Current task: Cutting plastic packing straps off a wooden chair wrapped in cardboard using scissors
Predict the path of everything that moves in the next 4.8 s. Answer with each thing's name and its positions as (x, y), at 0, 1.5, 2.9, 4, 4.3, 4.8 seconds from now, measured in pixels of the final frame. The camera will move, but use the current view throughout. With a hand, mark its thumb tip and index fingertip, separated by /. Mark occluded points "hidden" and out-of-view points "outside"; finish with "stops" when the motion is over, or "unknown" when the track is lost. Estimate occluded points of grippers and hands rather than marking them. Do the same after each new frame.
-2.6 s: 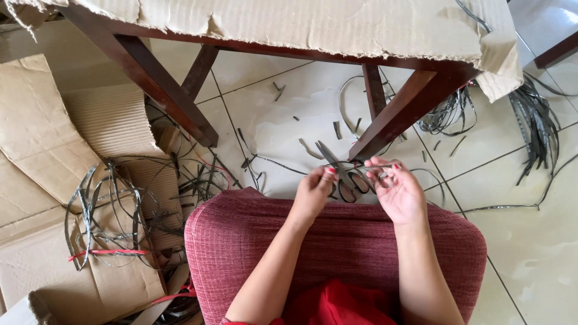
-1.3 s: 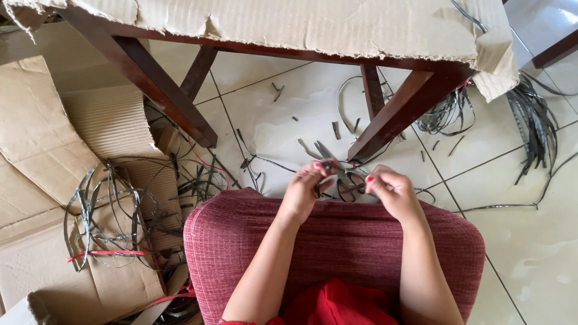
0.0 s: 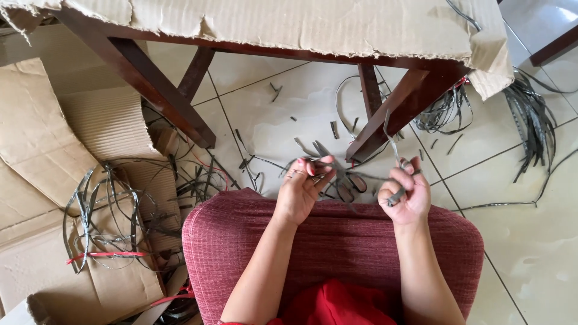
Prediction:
long grey plastic strap: (395, 185) (360, 171) (331, 176) (346, 170) (325, 176) (329, 175)
left hand: (300, 159)/(312, 175) (349, 191)/(327, 157) (281, 155)/(296, 162) (297, 165)/(298, 169) (287, 162)/(291, 169) (314, 171)/(316, 189)
right hand: (418, 158)/(412, 170) (377, 171)/(374, 169) (350, 199)/(346, 180) (411, 161)/(406, 171) (344, 199)/(341, 172) (354, 184)/(341, 176)

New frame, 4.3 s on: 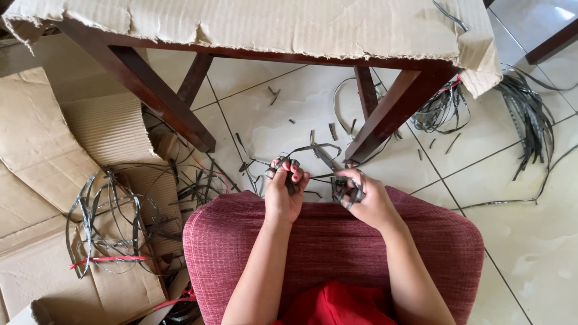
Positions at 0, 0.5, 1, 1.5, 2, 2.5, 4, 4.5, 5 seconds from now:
long grey plastic strap: (321, 177) (325, 175) (332, 180) (336, 180) (324, 177) (329, 177) (286, 108) (314, 93) (379, 89)
dark wooden chair wrapped in cardboard: (282, 23) (282, 23) (282, 23) (282, 23) (282, 23) (282, 23) outside outside outside
left hand: (283, 163)/(287, 170) (310, 172)/(312, 189) (321, 182)/(325, 203) (324, 184)/(327, 206) (304, 171)/(308, 190) (327, 187)/(324, 201) (129, 108)/(121, 97) (165, 120)/(143, 92) (201, 146)/(205, 116)
right hand: (341, 199)/(337, 173) (350, 184)/(337, 176) (342, 182)/(336, 178) (337, 183)/(334, 179) (357, 180)/(348, 172) (345, 178)/(352, 158) (338, 79)/outside (349, 54)/(406, 44) (462, 27)/(512, 29)

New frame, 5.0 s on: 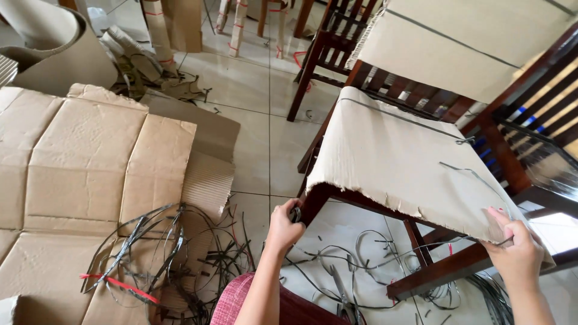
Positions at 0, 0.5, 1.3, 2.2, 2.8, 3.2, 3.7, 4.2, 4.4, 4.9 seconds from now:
long grey plastic strap: (433, 244) (460, 266) (433, 194) (402, 157) (407, 165) (433, 173) (413, 139) (404, 115) (427, 141) (377, 136)
left hand: (294, 226)/(305, 208) (268, 247)/(286, 257) (353, 110)/(358, 99) (329, 164)/(336, 159) (297, 175)/(304, 171) (320, 166)/(323, 161) (281, 193)/(285, 190) (269, 196)/(272, 192) (280, 179)/(285, 173) (296, 174)/(300, 170)
right hand: (480, 232)/(511, 245) (535, 231)/(557, 240) (540, 211)/(555, 206) (419, 148)/(415, 154) (442, 164)/(447, 149) (345, 157)/(342, 166) (428, 145)/(427, 152) (436, 146)/(447, 124) (376, 146)/(377, 124) (389, 131)/(385, 134)

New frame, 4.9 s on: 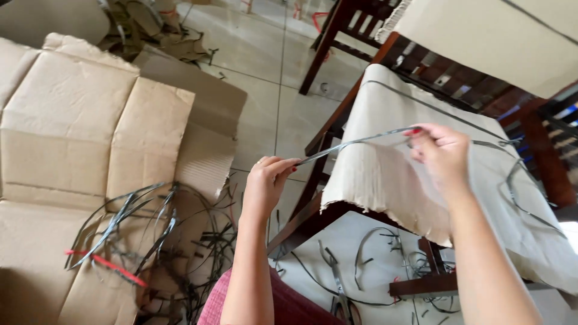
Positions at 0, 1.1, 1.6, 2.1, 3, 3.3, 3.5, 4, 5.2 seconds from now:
long grey plastic strap: (397, 132) (399, 134) (404, 135) (402, 134) (415, 152) (411, 148) (411, 150) (422, 151) (423, 149)
left hand: (294, 168)/(300, 163) (247, 173)/(251, 174) (261, 179)/(264, 176) (272, 184)/(271, 190) (269, 199)/(272, 201) (268, 199)/(268, 197) (269, 194)/(270, 192) (326, 276)/(339, 277) (387, 293)/(391, 302)
right hand: (413, 126)/(408, 128) (435, 140)/(425, 140) (429, 139)/(421, 140) (426, 141)/(418, 141) (332, 287)/(321, 282) (304, 246)/(301, 233) (313, 255)/(306, 260) (385, 301)/(374, 306) (452, 304)/(458, 302)

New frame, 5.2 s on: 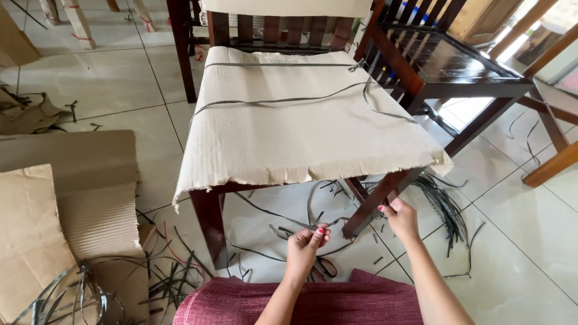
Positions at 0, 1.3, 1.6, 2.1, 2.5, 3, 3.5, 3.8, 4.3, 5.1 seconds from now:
long grey plastic strap: (294, 99) (274, 101) (280, 95) (288, 102) (286, 105) (289, 107) (287, 107) (285, 108) (296, 109) (315, 103)
left hand: (321, 231)/(327, 236) (269, 220)/(276, 223) (228, 212)/(237, 211) (238, 211)/(246, 210) (267, 208)/(276, 209) (282, 219)/(286, 224) (268, 210)/(264, 197) (263, 207)/(269, 205) (270, 217)/(274, 209) (319, 117)/(305, 86)
right hand: (381, 207)/(386, 203) (312, 231)/(308, 230) (318, 240)/(314, 239) (311, 209)/(305, 211) (303, 230)/(279, 234) (295, 220)/(285, 218) (314, 229)/(311, 225) (317, 265)/(306, 255) (349, 238)/(357, 216) (379, 230)/(373, 231)

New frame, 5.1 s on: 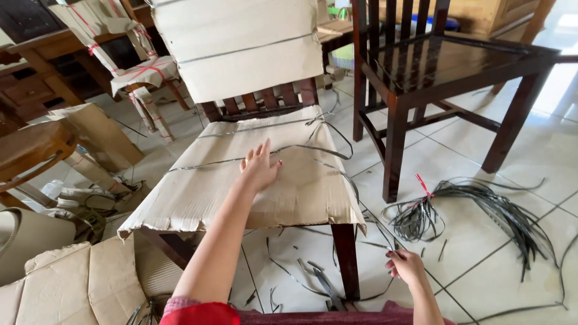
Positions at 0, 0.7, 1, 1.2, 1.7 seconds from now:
long grey plastic strap: (284, 149) (264, 176) (279, 169) (285, 171) (274, 176)
left hand: (279, 161)/(266, 139) (314, 173)/(313, 176) (351, 168)/(352, 171) (361, 167)/(358, 179) (360, 168)/(362, 177)
right hand: (391, 255)/(386, 257) (392, 241)/(388, 241) (407, 221)/(408, 218) (410, 201)/(413, 197) (364, 147)/(366, 146)

